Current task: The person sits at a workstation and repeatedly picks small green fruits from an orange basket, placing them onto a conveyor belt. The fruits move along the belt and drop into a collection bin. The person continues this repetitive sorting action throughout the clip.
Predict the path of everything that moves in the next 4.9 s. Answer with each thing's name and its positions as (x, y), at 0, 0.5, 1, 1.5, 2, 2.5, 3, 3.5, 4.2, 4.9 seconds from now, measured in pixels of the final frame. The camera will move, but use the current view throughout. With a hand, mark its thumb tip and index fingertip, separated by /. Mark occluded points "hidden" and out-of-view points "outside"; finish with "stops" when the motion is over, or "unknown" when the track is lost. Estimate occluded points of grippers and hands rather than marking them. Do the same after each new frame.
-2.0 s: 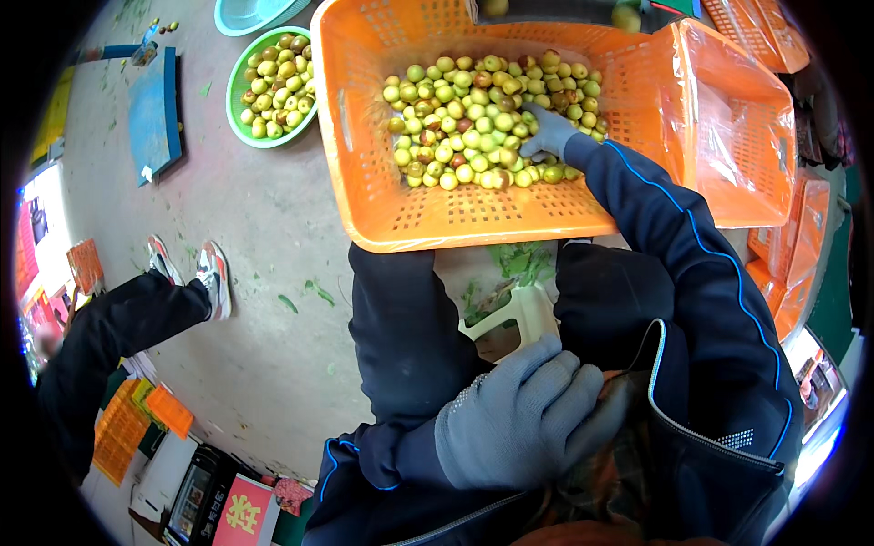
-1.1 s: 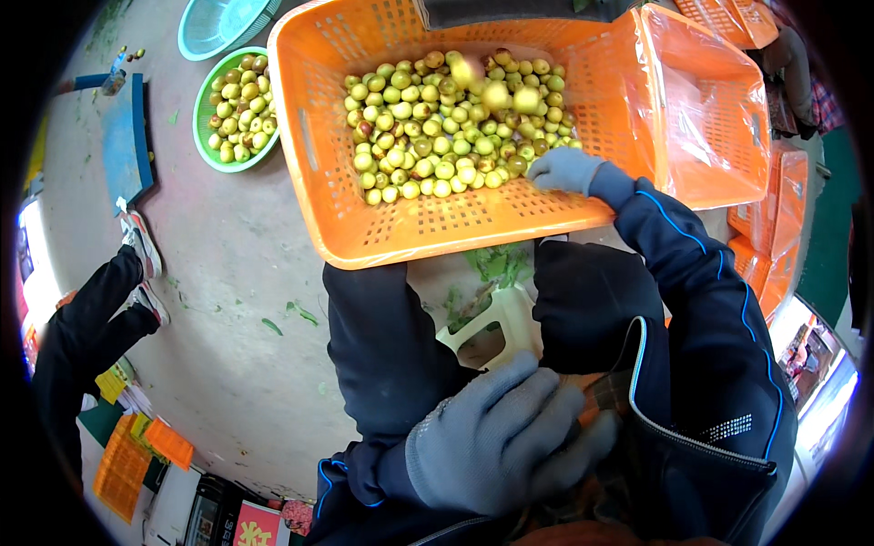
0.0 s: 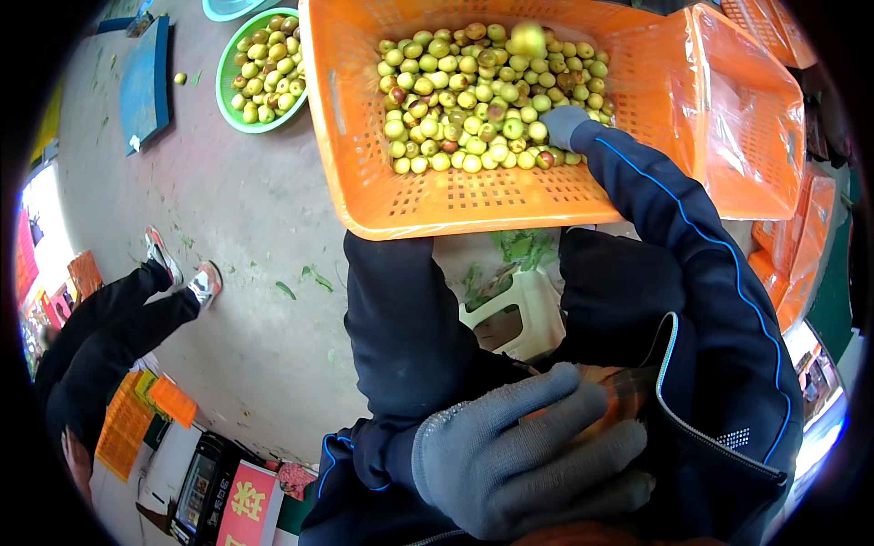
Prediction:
left hand: (612, 486)/(647, 474) (589, 474)/(641, 475) (610, 487)/(648, 480) (617, 487)/(640, 477) (635, 452)/(665, 439) (664, 460)/(664, 446) (667, 451)/(662, 444) (659, 448)/(657, 440) (658, 459)/(656, 451) (639, 477)/(647, 451)
right hand: (551, 138)/(548, 130) (569, 120)/(559, 113) (565, 97)/(566, 63) (525, 84)/(522, 47) (475, 110)/(442, 70) (600, 90)/(591, 73) (599, 112)/(586, 91) (593, 106)/(582, 90) (557, 145)/(544, 121) (550, 153)/(548, 133)

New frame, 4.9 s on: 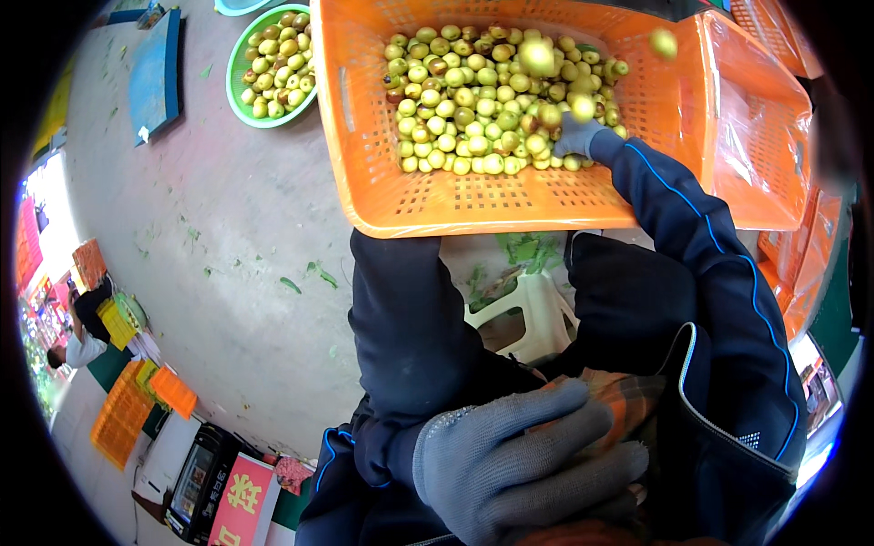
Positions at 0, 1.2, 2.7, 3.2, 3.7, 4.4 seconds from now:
left hand: (634, 483)/(644, 458) (568, 525)/(597, 525) (604, 436)/(644, 428) (584, 468)/(611, 463) (583, 491)/(619, 470) (565, 509)/(591, 501)
right hand: (559, 156)/(558, 136) (493, 167)/(475, 159) (586, 105)/(601, 93) (574, 99)/(578, 98) (526, 95)/(519, 96) (468, 127)/(455, 107)

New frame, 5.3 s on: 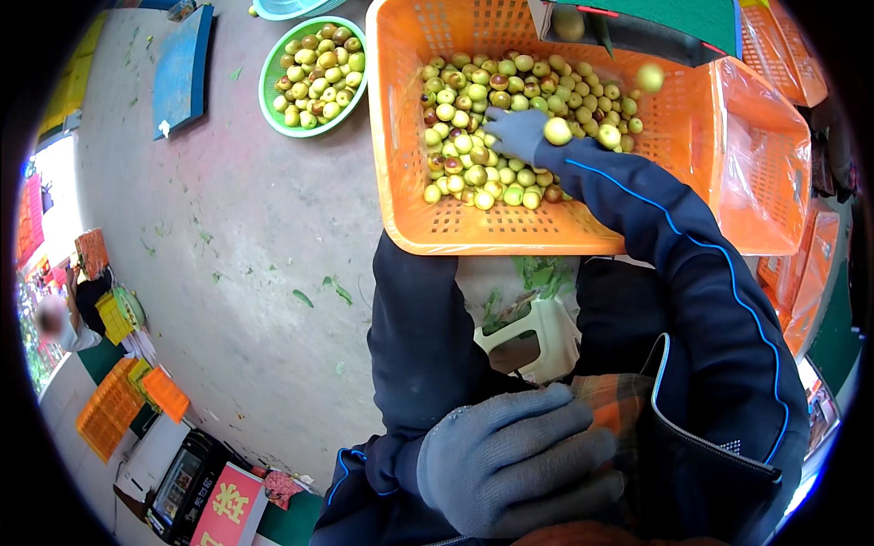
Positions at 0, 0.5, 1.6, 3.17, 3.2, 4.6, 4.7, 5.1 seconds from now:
left hand: (602, 498)/(632, 480) (606, 490)/(627, 473) (627, 474)/(645, 455) (673, 462)/(677, 417) (674, 463)/(678, 418) (696, 450)/(710, 421) (699, 445)/(710, 413) (686, 459)/(696, 419)
right hand: (499, 145)/(490, 128) (509, 132)/(510, 125) (514, 111)/(533, 70) (605, 98)/(613, 84) (602, 98)/(613, 83) (582, 88)/(572, 95) (568, 85)/(557, 89) (468, 113)/(471, 85)

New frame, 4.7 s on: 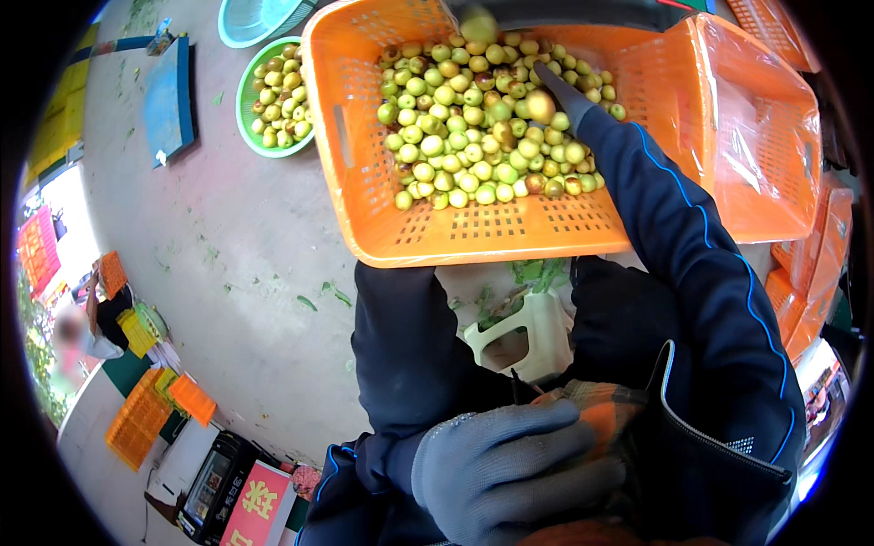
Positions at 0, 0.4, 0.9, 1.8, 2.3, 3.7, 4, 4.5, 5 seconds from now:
left hand: (613, 506)/(621, 481) (592, 519)/(601, 484) (577, 531)/(589, 504) (498, 513)/(529, 525) (607, 464)/(627, 464) (658, 421)/(676, 413) (658, 424)/(675, 417) (631, 402)/(643, 395) (637, 411)/(649, 407)
right hand: (541, 69)/(535, 73) (431, 113)/(437, 82) (491, 224)/(473, 206) (600, 245)/(603, 216) (588, 243)/(597, 210) (616, 129)/(604, 108) (600, 148)/(590, 140) (533, 155)/(513, 144) (551, 159)/(536, 149)

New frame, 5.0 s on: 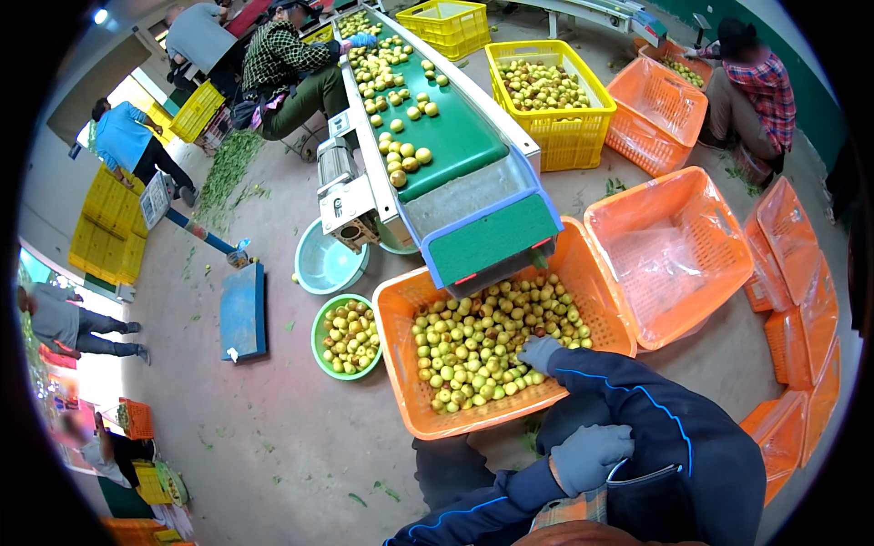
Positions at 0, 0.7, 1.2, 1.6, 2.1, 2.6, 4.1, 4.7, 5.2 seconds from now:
left hand: (616, 461)/(625, 454) (631, 461)/(642, 455) (633, 471)/(646, 464) (631, 476)/(644, 470) (647, 468)/(659, 462) (610, 488)/(625, 484) (463, 524)/(526, 520) (485, 513)/(535, 497) (464, 516)/(539, 523)
right hand: (535, 361)/(524, 358) (562, 368)/(565, 366) (569, 364)/(575, 364) (570, 363)/(575, 362) (572, 363)/(576, 360) (571, 361)/(577, 360) (551, 335)/(549, 326) (534, 297)/(532, 286) (575, 312)/(573, 314)

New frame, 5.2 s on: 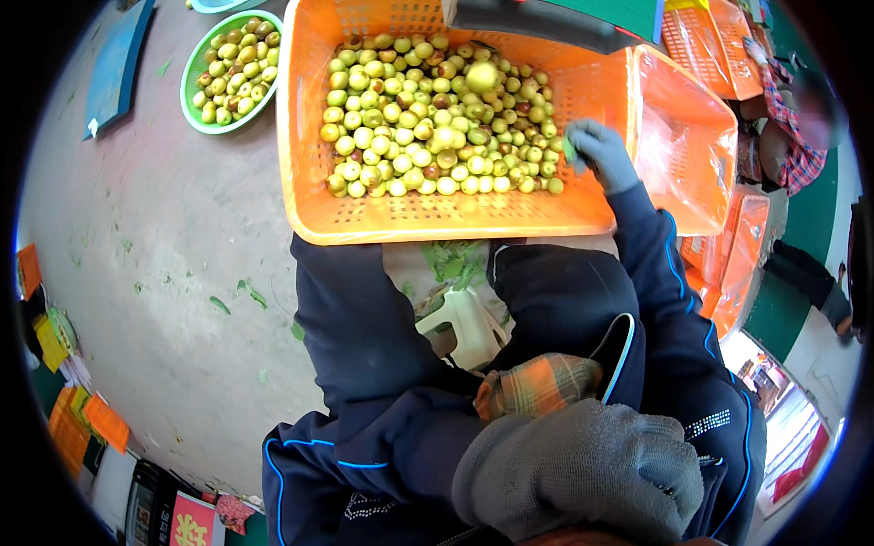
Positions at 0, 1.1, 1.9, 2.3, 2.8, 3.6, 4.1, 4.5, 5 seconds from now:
small yellow-green jujube: hidden hidden hidden hidden (538, 114) (604, 99) hidden hidden hidden
left hand: outside outside outside/(662, 545) outside/(660, 543) outside (600, 340)/(617, 338) (612, 342)/(629, 334) (628, 384)/(647, 363) (635, 446)/(665, 452)
right hand: (570, 134)/(562, 133) (541, 149)/(538, 143) (460, 163)/(431, 170) (507, 105)/(466, 94) (549, 109)/(545, 102) (630, 83)/(614, 97) (628, 73)/(616, 66) (504, 173)/(500, 171) (459, 166)/(455, 157)

